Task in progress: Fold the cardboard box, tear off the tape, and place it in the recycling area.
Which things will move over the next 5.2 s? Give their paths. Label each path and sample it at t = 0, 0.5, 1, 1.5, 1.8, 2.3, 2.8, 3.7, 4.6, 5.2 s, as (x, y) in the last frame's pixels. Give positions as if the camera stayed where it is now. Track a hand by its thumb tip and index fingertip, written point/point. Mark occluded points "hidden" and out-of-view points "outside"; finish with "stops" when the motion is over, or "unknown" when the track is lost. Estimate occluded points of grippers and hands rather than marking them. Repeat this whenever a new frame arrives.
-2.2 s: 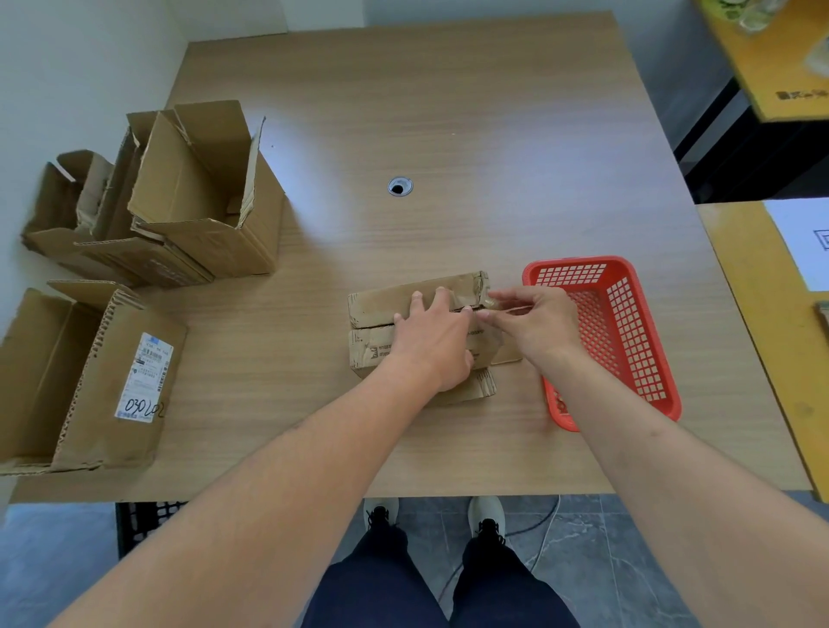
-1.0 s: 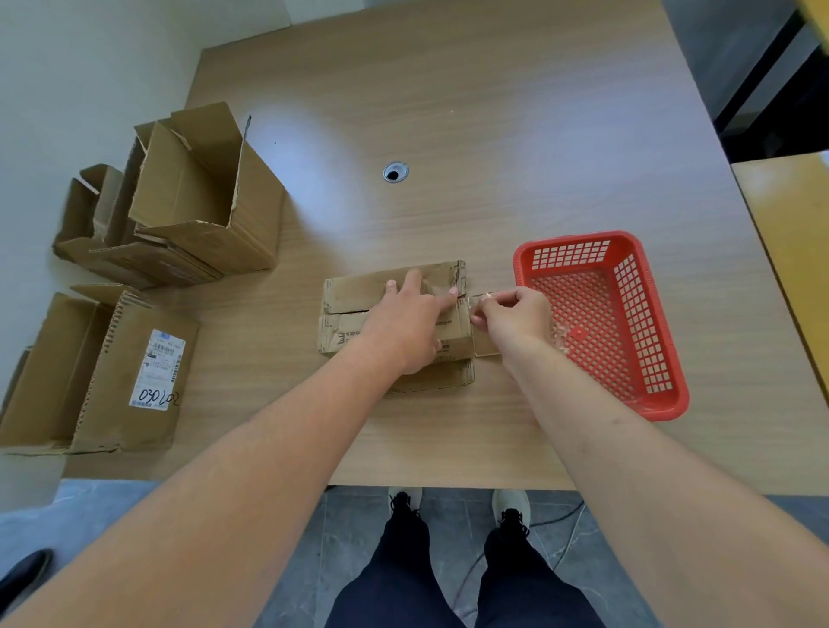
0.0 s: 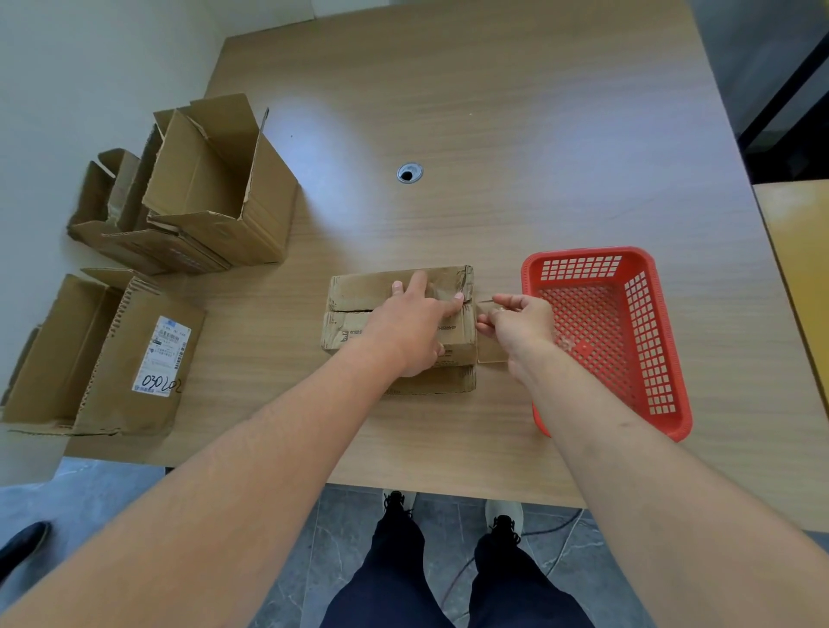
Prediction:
cardboard box with red heart print: (398, 324) (401, 325) (426, 329) (439, 338) (399, 338) (371, 341) (370, 330) (359, 314) (371, 324) (369, 325)
left hand: (439, 348)/(461, 294) (444, 347)/(463, 293) (473, 348)/(469, 300) (430, 358)/(392, 315) (374, 356)/(339, 341) (341, 356)/(311, 320) (332, 375)/(347, 336) (285, 327)/(276, 309) (310, 332)/(297, 304) (368, 353)/(363, 314)
right hand: (491, 316)/(493, 302) (496, 304)/(502, 282) (556, 324)/(557, 312) (507, 300)/(495, 305) (473, 295)/(464, 304) (431, 314)/(425, 325) (392, 339)/(416, 265) (411, 253)/(467, 235) (425, 317)/(441, 276) (371, 340)/(383, 305)

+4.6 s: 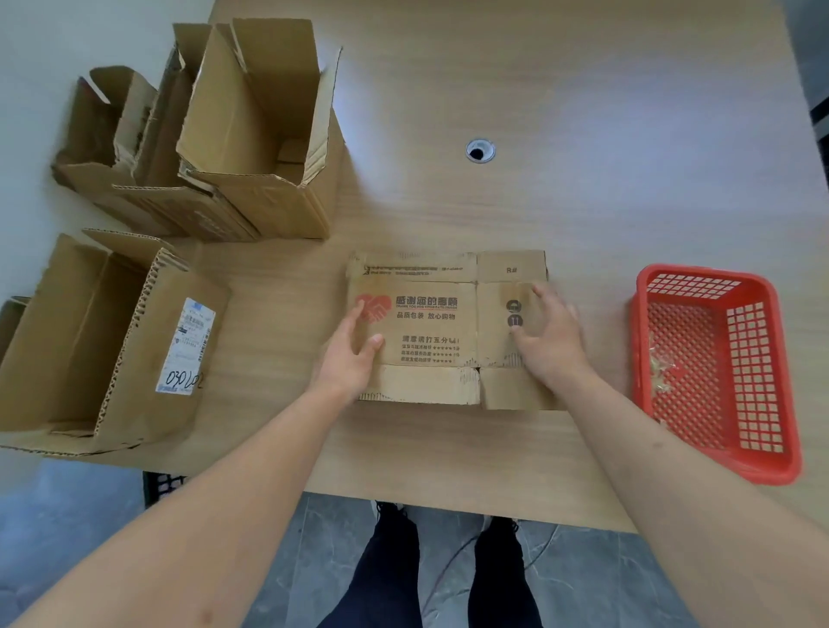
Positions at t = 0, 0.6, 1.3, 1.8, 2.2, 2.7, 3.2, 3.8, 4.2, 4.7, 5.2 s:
cardboard box with red heart print: (451, 329) (445, 333) (452, 331) (453, 333) (456, 322) (507, 245) (672, 205) outside outside outside outside
left hand: (379, 332)/(360, 297) (441, 360)/(436, 315) (385, 368)/(359, 323) (389, 375)/(368, 332) (408, 375)/(375, 328) (464, 355)/(421, 269) (612, 352)/(588, 209) outside outside outside outside
right hand: (515, 327)/(535, 282) (444, 346)/(457, 306) (471, 365)/(483, 323) (494, 373)/(517, 337) (521, 365)/(534, 324) (634, 327)/(675, 259) outside outside outside outside outside

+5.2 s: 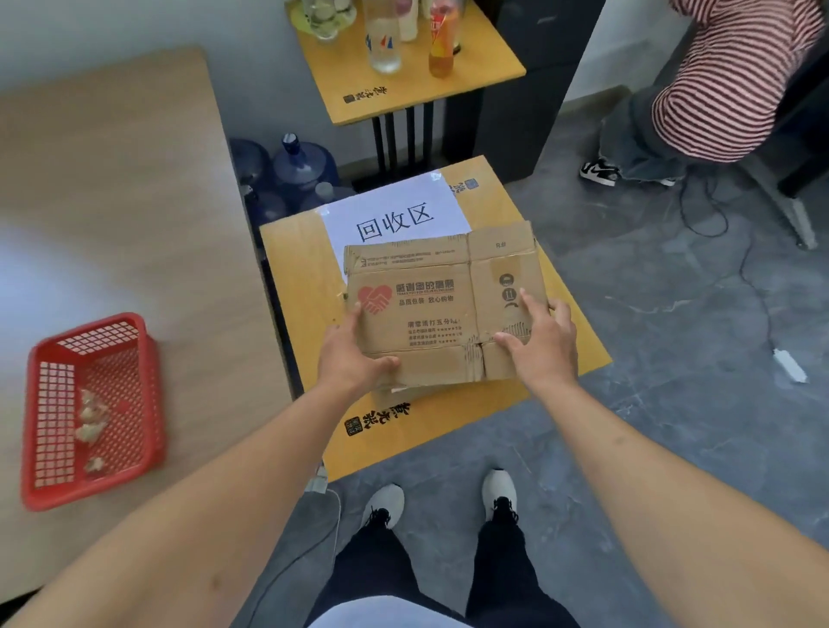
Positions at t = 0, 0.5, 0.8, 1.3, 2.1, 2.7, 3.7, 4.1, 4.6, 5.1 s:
cardboard box with red heart print: (448, 308) (438, 329) (434, 330) (438, 330) (431, 312) stops
left hand: (400, 359)/(356, 301) (422, 373)/(384, 343) (423, 367)/(393, 346) (434, 355)/(421, 319) (406, 323)/(401, 290) (321, 240)/(295, 188) outside outside outside outside
right hand: (500, 333)/(528, 290) (503, 329)/(509, 296) (493, 332)/(498, 300) (455, 340)/(449, 303) (421, 302)/(426, 278) (344, 210)/(345, 172) outside outside outside outside

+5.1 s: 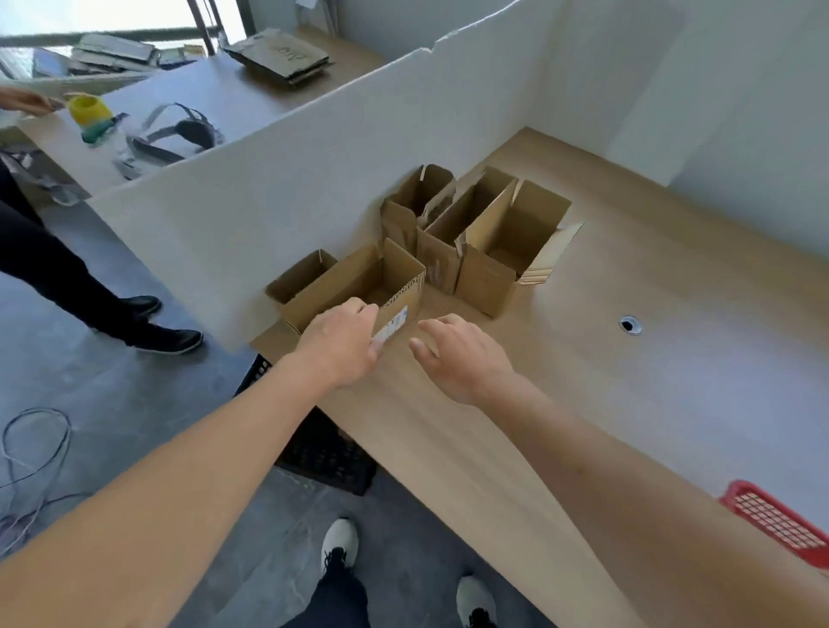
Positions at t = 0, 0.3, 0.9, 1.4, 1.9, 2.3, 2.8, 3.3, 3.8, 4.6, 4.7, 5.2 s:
cardboard box with white shipping label: (356, 295) (369, 304) (390, 321) (453, 344) (550, 405) (591, 445) (597, 438) (628, 455) (592, 400) (574, 424) (574, 425) (562, 418)
left hand: (382, 337)/(374, 309) (338, 307)/(342, 294) (331, 307)/(352, 283) (408, 330)/(425, 302) (512, 395)/(527, 374) (565, 424)/(582, 393) (584, 421)/(586, 383) (573, 401)/(555, 381) (571, 367)/(578, 347) (598, 461)/(608, 423) (599, 461)/(608, 423) (601, 464)/(599, 415)
right hand: (415, 338)/(425, 333) (363, 322)/(373, 309) (404, 343)/(409, 322) (476, 378)/(483, 343) (603, 470)/(610, 422) (656, 521)/(663, 471) (567, 480)/(598, 477) (589, 519)/(588, 455) (624, 454)/(608, 445) (586, 498)/(577, 497) (585, 496)/(585, 497) (590, 495)/(599, 497)

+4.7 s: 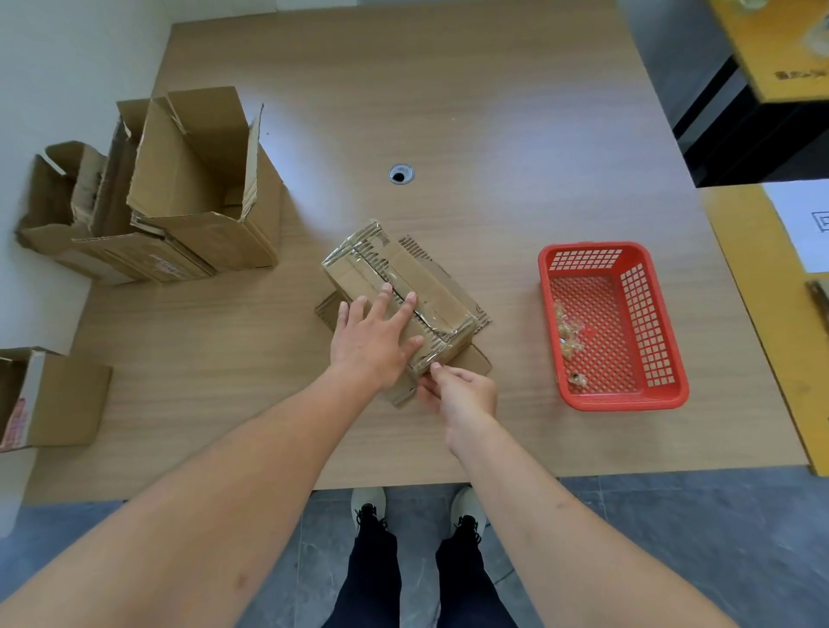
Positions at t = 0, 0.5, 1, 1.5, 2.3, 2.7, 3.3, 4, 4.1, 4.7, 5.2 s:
cardboard box with white shipping label: (405, 306) (393, 308) (389, 308) (389, 310) (382, 311) (380, 313) (388, 313) stops
strip of clear tape: hidden (437, 348) (439, 348) (440, 345) (455, 335) (458, 337) (453, 331) (484, 321) (481, 316) (452, 321) (451, 319)
left hand: (421, 332)/(410, 290) (424, 333)/(400, 289) (422, 333)/(398, 290) (422, 334)/(397, 292) (416, 341)/(443, 311) (424, 336)/(442, 308) (432, 338)/(444, 311) stops
right hand: (433, 368)/(430, 371) (438, 363)/(442, 360) (443, 359)/(452, 351) (446, 348)/(448, 344) (458, 339)/(462, 342) (466, 342)/(467, 342) (453, 333)/(460, 341) (496, 321)/(498, 325) (490, 313)/(495, 316) (457, 333)/(448, 323) (455, 327)/(450, 322)

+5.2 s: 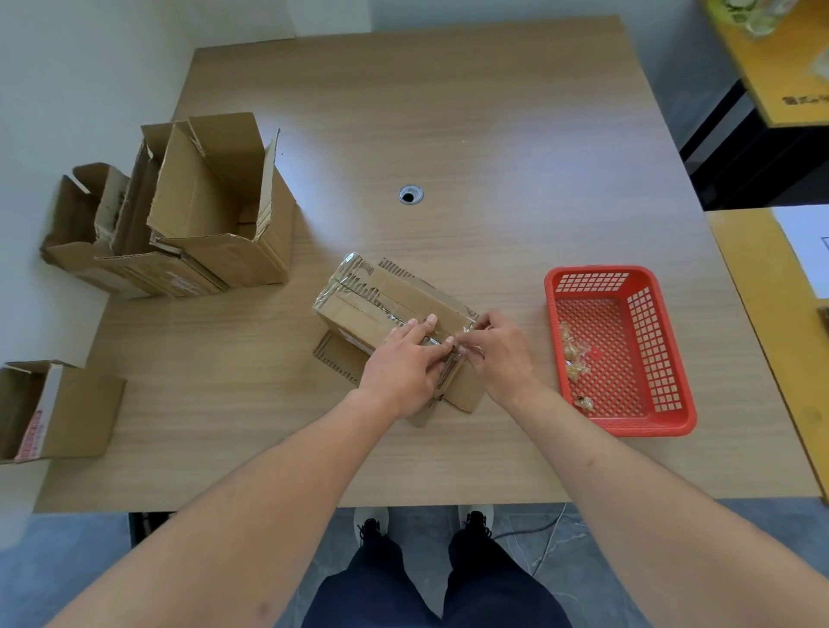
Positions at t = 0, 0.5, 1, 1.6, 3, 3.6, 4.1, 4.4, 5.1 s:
cardboard box with white shipping label: (398, 331) (400, 333) (401, 333) (403, 332) (437, 329) (442, 324) (443, 324) (442, 325) (419, 319)
strip of clear tape: (457, 341) (481, 318) (471, 336) (477, 324) (575, 338) (575, 351) (573, 354) hidden hidden
left hand: (441, 360)/(451, 337) (440, 360)/(451, 336) (443, 360)/(451, 337) (443, 360)/(451, 338) (491, 356)/(494, 322) (494, 359)/(494, 326) (494, 359)/(493, 327) (494, 359)/(494, 325) (428, 321)/(451, 295)
right hand: (461, 349)/(456, 343) (487, 309)/(486, 313) (469, 336)/(469, 333) (485, 323)/(485, 325) (580, 335)/(580, 331) (582, 349)/(580, 351) (588, 359)/(581, 354) (568, 343)/(563, 340) (474, 341)/(491, 302)

